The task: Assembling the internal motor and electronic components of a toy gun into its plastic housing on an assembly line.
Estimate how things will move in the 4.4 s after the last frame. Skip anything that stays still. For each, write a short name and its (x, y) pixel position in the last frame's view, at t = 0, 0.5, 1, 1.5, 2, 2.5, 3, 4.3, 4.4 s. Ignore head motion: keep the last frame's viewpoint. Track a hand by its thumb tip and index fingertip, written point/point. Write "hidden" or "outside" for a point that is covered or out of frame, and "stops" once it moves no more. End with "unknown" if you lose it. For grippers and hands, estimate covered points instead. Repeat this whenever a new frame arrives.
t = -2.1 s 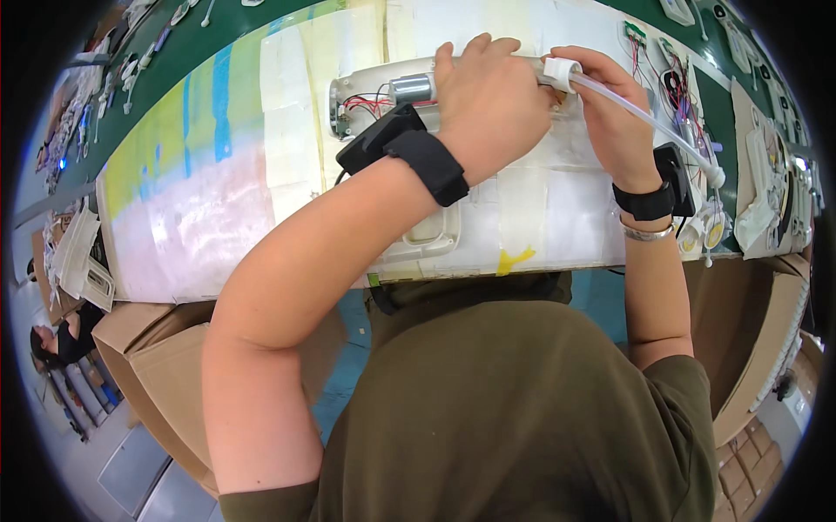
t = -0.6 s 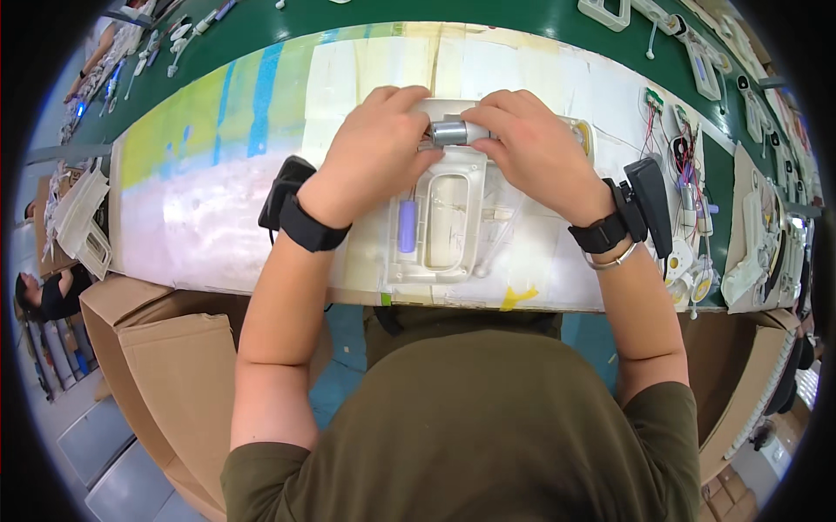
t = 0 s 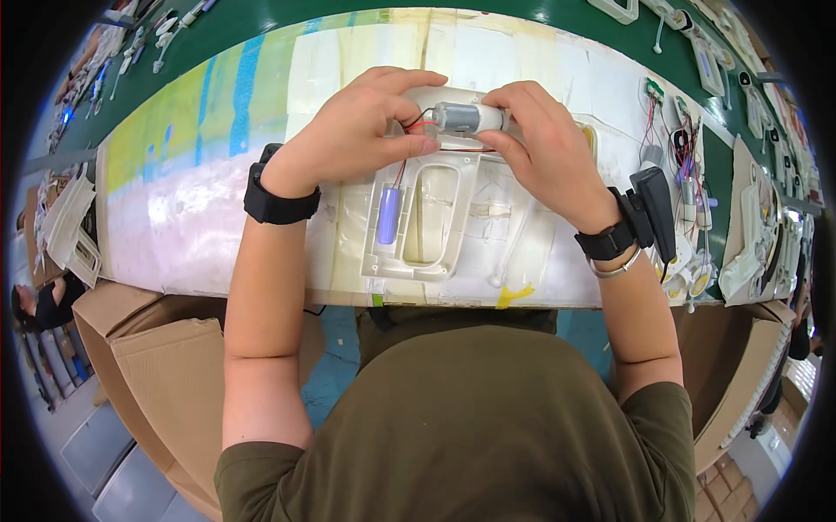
white toy gun housing half: (444, 157) (444, 157) (444, 157) (444, 157) (444, 157) (444, 157) (444, 157) (414, 141) (424, 134)
wired motor assembly with purple battery and tube: (464, 119) (481, 124) (480, 121) (532, 135) (530, 144) (521, 135) (518, 133) (385, 109) (401, 101)
left hand: (423, 143)/(405, 135) (479, 143)/(484, 86) (475, 139)/(480, 85) (504, 142)/(516, 104) (502, 137)/(509, 106) (502, 137)/(516, 100) (502, 137)/(516, 99) (348, 180)/(361, 91) (354, 171)/(365, 85)
right hand: (486, 138)/(491, 111) (506, 168)/(515, 112) (539, 187)/(539, 153) (586, 149)/(576, 119) (576, 163)/(564, 133) (553, 170)/(547, 147) (556, 171)/(551, 145) outside outside

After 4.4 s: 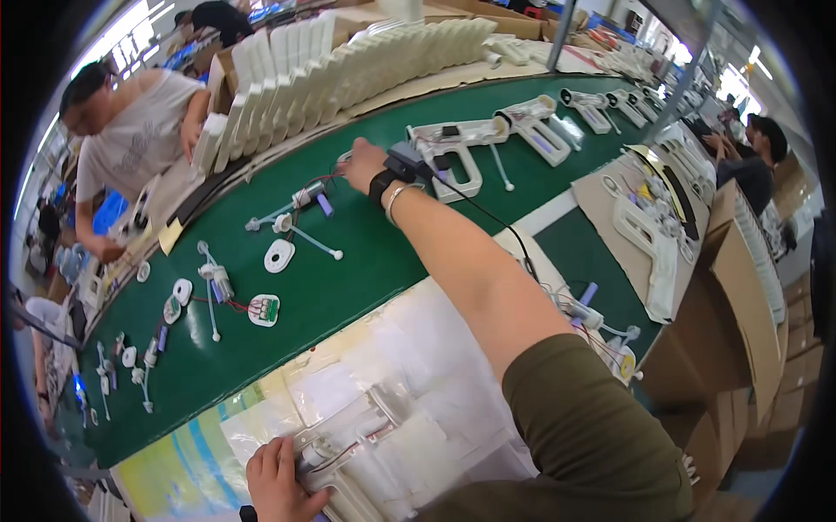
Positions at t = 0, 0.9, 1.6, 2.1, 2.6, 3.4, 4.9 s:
white toy gun housing half: (346, 453) (369, 204) (398, 189) stops
wired motor assembly with purple battery and tube: (316, 453) (354, 191) (390, 177) stops
wired motor assembly with purple battery and tube: (306, 196) hidden (537, 521) (500, 420) (436, 450) (499, 504) outside
white toy gun housing half: hidden hidden hidden hidden outside (304, 403) (349, 449)
left hand: (323, 493)/(289, 443) (347, 216)/(335, 179) (280, 429)/(251, 387) unknown

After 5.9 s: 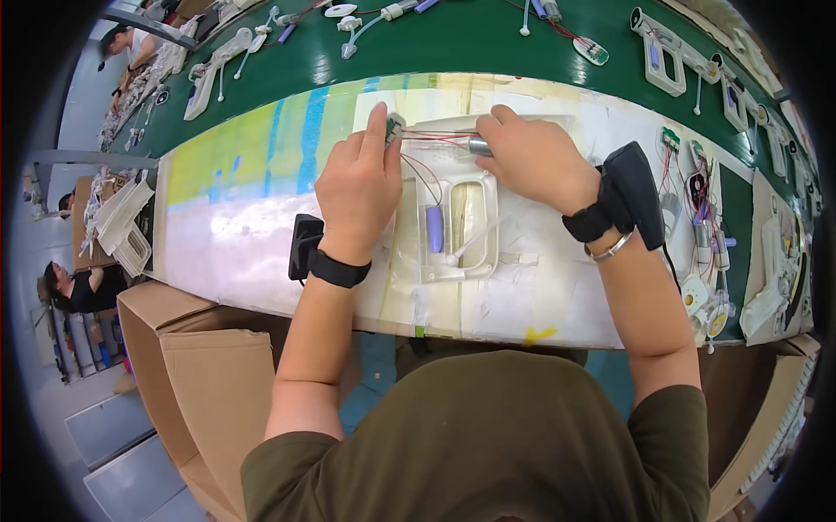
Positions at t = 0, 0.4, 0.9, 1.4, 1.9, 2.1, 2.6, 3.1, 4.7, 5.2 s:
wired motor assembly with purple battery and tube: (481, 145) (475, 161) (474, 165) (475, 167) (479, 167) (478, 166) (498, 175) (502, 183) (511, 178) (500, 160)
wired motor assembly with purple battery and tube: (549, 8) (549, 8) (549, 8) (549, 8) (549, 8) (549, 8) (549, 8) (601, 18) (699, 226) (699, 226)
wired motor assembly with purple battery and tube: (396, 10) (396, 10) (396, 10) (396, 10) (396, 10) (396, 10) (396, 10) (396, 10) outside (724, 216)
left hand: (394, 144)/(382, 116) (400, 155)/(381, 132) (403, 165)/(385, 133) (397, 175)/(384, 139) (401, 174)/(387, 140) (402, 172)/(392, 138) (404, 190)/(396, 153) (411, 201)/(399, 160) (425, 209)/(409, 159) (414, 185)/(394, 143)
right hand: (486, 162)/(491, 140) (482, 179)/(494, 158) (482, 182)/(493, 160) (487, 174)/(494, 163) (495, 174)/(499, 164) (492, 177)/(498, 166) (577, 76)/(576, 59) (640, 42)/(651, 40) outside (747, 149)/(740, 121)

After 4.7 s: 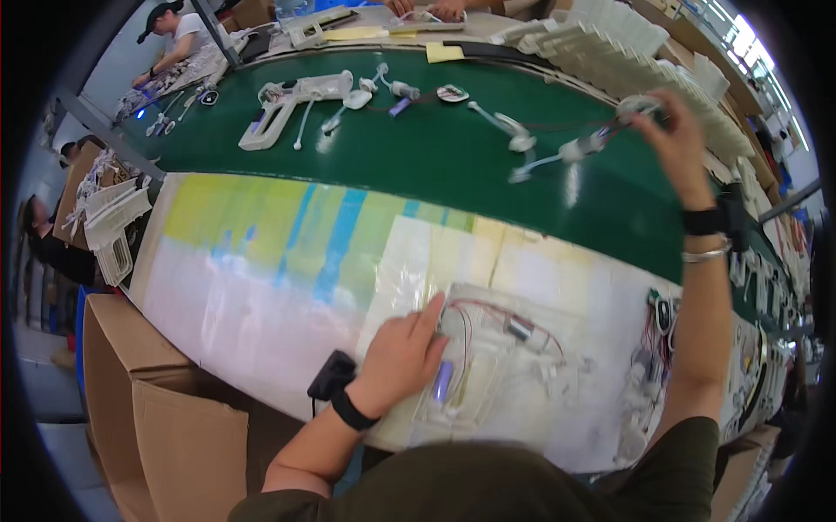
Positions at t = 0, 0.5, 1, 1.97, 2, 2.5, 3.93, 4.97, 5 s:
wired motor assembly with purple battery and tube: (525, 331) (518, 312) (532, 337) (571, 348) (572, 349) (553, 340) (541, 328) (519, 328) (519, 329)
wired motor assembly with purple battery and tube: (581, 146) (690, 352) (656, 375) stops
left hand: (440, 341)/(439, 294) (437, 319)/(429, 274) (486, 362)/(499, 339) (559, 363)/(558, 358) (557, 362)/(555, 356) (559, 348)/(563, 333) (527, 329)/(538, 324) (504, 326)/(524, 298) (494, 327)/(511, 297)
right hand: (640, 119)/(647, 99) (725, 309)/(725, 283) (581, 367)/(588, 334) (587, 371)/(588, 350) (588, 376)/(595, 351) (586, 346)/(602, 324) (591, 333)/(586, 317) (570, 351)/(563, 336) (571, 350)/(563, 335)

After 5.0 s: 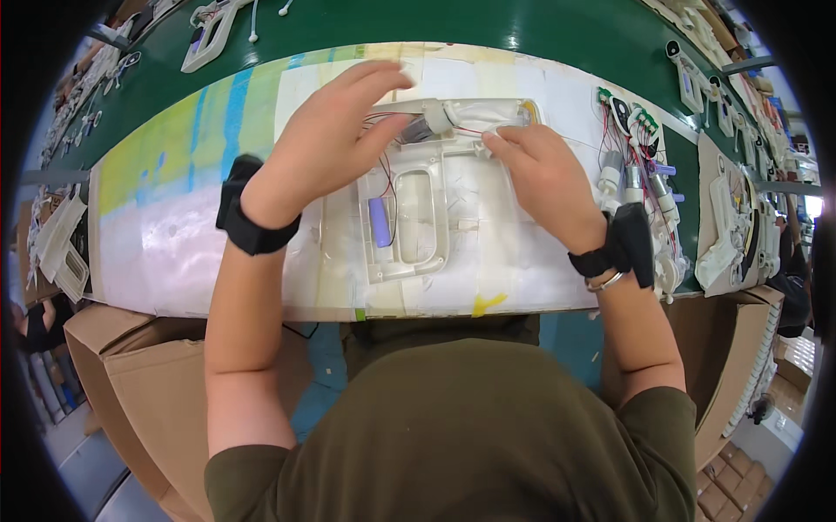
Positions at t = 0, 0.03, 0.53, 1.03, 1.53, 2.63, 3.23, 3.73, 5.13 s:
wired motor assembly with purple battery and tube: (426, 125) (427, 127) (428, 117) (450, 105) (431, 130) (444, 129) (431, 122) (428, 120) (349, 164)
white toy gun housing half: (428, 157) (428, 157) (428, 157) (428, 157) (428, 157) (428, 157) (421, 180) (413, 174) (347, 183)
left hand: (409, 129)/(423, 92) (398, 133)/(406, 95) (407, 135)/(412, 95) (392, 138)/(395, 116) (380, 143)/(378, 114) (374, 200)/(357, 181) (381, 224)/(375, 192) (362, 208)/(372, 177) (317, 248)/(300, 203)
right hand: (514, 159)/(497, 140) (515, 158)/(497, 139) (508, 161)/(494, 138) (466, 122)/(459, 92) (459, 143)/(451, 121) (396, 187)/(389, 177) (413, 155)/(404, 153) (417, 145)/(404, 142) (544, 17)/(546, 5)

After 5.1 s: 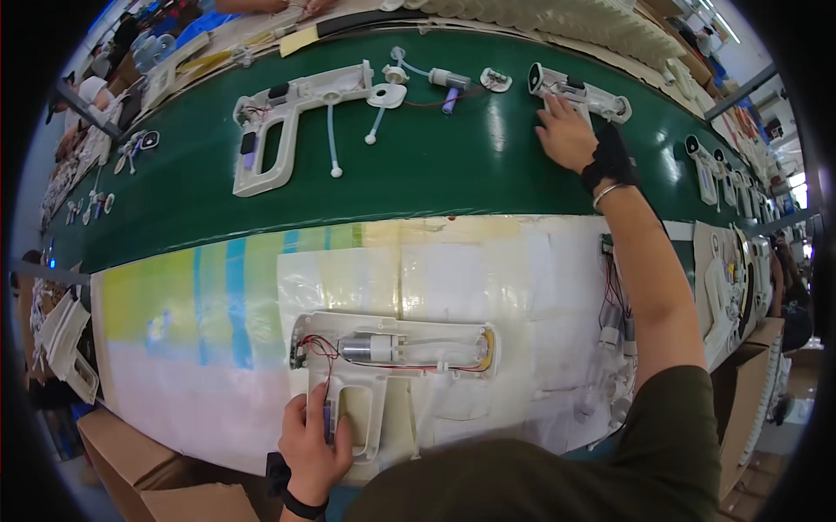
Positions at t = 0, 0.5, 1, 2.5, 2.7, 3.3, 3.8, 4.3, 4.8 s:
wired motor assembly with purple battery and tube: (367, 348) (367, 348) (404, 243) (519, 93) (519, 93) (519, 93) (519, 93) hidden hidden
white toy gun housing half: (366, 375) (361, 374) (399, 281) (521, 111) (521, 111) (521, 111) (521, 111) (521, 111) hidden
wired motor assembly with purple battery and tube: (448, 80) (457, 81) (595, 50) (571, 376) (686, 428) (651, 333) hidden hidden hidden
left hand: (343, 422)/(322, 386) (335, 424)/(312, 387) (351, 334)/(336, 282) (298, 433)/(276, 407) (302, 426)/(284, 405) (292, 425)/(277, 409) (306, 417)/(289, 404) (326, 424)/(307, 423) (334, 512)/(335, 485)
right hand: (543, 129)/(544, 113) (490, 82)/(507, 77) outside (633, 357)/(656, 332) (769, 419)/(793, 398) (684, 276)/(694, 243) outside (376, 497)/(371, 499) (172, 513)/(167, 512)

